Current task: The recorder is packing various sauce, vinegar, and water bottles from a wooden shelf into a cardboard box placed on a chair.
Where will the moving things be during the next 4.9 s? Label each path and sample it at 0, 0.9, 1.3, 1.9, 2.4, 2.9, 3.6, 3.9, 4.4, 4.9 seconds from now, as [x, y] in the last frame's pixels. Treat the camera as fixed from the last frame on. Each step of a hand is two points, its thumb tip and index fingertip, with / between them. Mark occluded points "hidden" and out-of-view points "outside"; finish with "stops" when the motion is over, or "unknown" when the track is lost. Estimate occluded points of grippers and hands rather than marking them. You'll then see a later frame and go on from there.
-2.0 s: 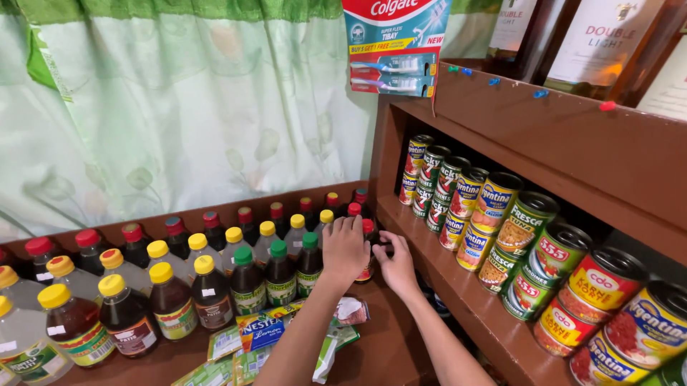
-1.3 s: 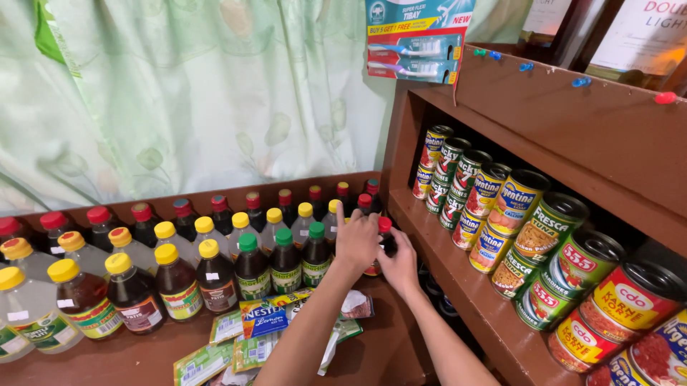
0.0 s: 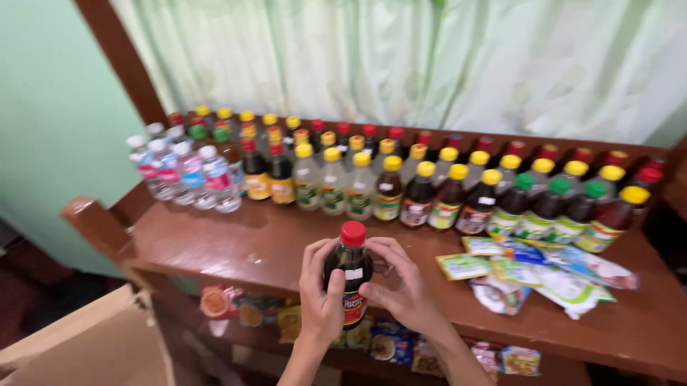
red-capped soy sauce bottle: [350, 276] [128, 324] [71, 376] outside outside outside outside outside outside hidden
left hand: [341, 268]/[337, 241] [101, 323]/[97, 298] [41, 384]/[35, 377] outside outside outside outside outside outside [198, 318]/[210, 297]
right hand: [362, 289]/[362, 244] [128, 333]/[123, 301] [66, 385]/[58, 357] outside outside outside outside outside outside [209, 330]/[219, 303]

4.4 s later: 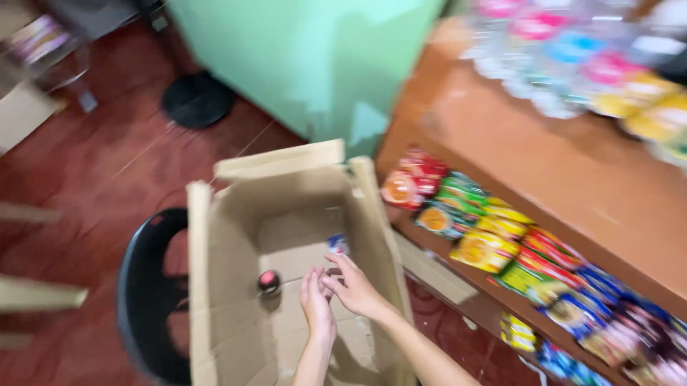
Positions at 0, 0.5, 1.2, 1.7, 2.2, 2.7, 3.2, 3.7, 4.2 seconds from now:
left hand: [312, 276]/[312, 267] [589, 292]/[588, 261] outside outside outside outside outside outside outside
right hand: [324, 279]/[326, 257] [631, 327]/[635, 290] outside outside outside outside outside outside outside

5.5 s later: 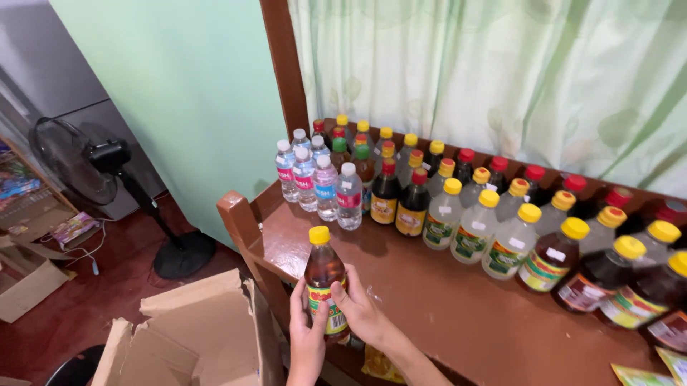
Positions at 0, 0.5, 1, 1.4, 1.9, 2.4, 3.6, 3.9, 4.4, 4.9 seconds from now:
yellow-capped brown sauce bottle: [326, 285] [300, 258] [236, 285] [201, 323] outside outside outside outside outside outside
left hand: [324, 302]/[308, 277] [301, 270]/[288, 252] [236, 301]/[223, 283] [211, 342]/[188, 322] outside outside outside outside outside outside
right hand: [335, 282]/[328, 270] [309, 252]/[300, 242] [237, 279]/[239, 265] [186, 334]/[193, 308] outside/[131, 381] outside outside outside outside outside

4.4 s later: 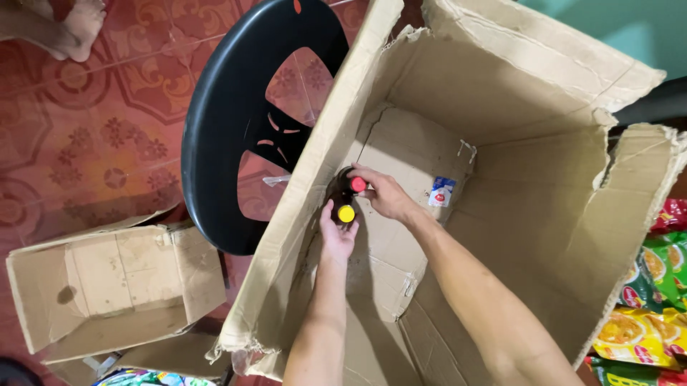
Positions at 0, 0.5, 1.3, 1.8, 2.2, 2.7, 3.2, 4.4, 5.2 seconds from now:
red-capped soy sauce bottle: [352, 181] [355, 176] [346, 168] stops
yellow-capped brown sauce bottle: [343, 209] [346, 206] [333, 196] stops
left hand: [329, 201]/[339, 202] [328, 199]/[346, 199] [343, 206]/[360, 212] [438, 266]/[458, 254] outside outside outside outside unknown
right hand: [363, 194]/[349, 173] [369, 189]/[356, 164] [381, 217]/[397, 193] [501, 362]/[529, 318] outside outside outside outside outside

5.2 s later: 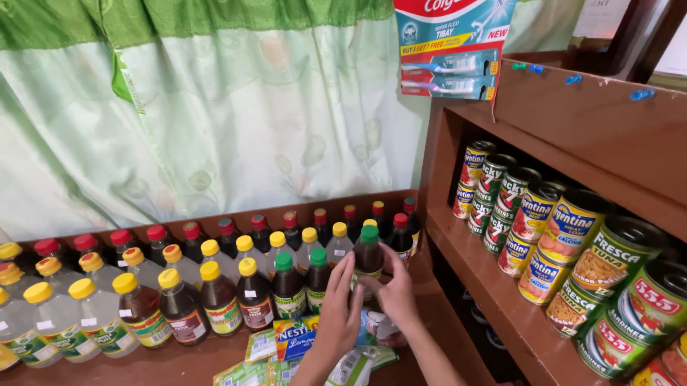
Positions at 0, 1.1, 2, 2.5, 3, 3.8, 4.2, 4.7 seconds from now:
green-capped fish sauce bottle: [367, 263] outside outside outside outside outside outside outside
left hand: [360, 288]/[352, 255] outside outside outside outside outside outside outside
right hand: [360, 279]/[376, 245] outside/[208, 381] outside outside outside outside outside outside

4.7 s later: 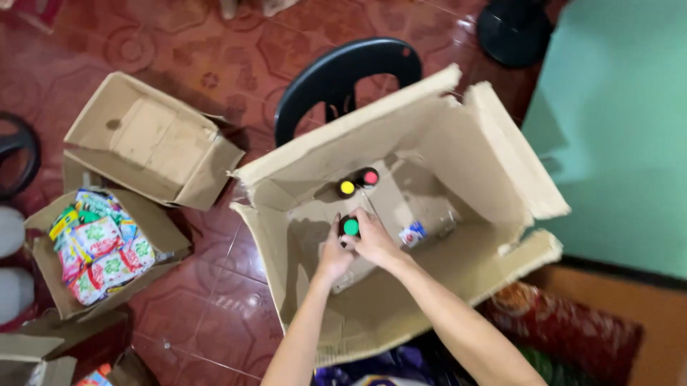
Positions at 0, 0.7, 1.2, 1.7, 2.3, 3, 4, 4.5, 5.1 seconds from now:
green-capped fish sauce bottle: [349, 229] [320, 211] [321, 204] [316, 202] [326, 200] [326, 200] hidden hidden hidden
left hand: [358, 249]/[336, 213] [333, 217]/[315, 200] [334, 210]/[315, 193] [330, 206]/[304, 195] [327, 221]/[304, 210] [389, 316]/[402, 296] outside outside outside
right hand: [344, 239]/[352, 217] [341, 200]/[336, 181] [340, 200]/[334, 180] [350, 191]/[340, 175] [359, 193]/[365, 173] [434, 365]/[462, 359] outside outside outside

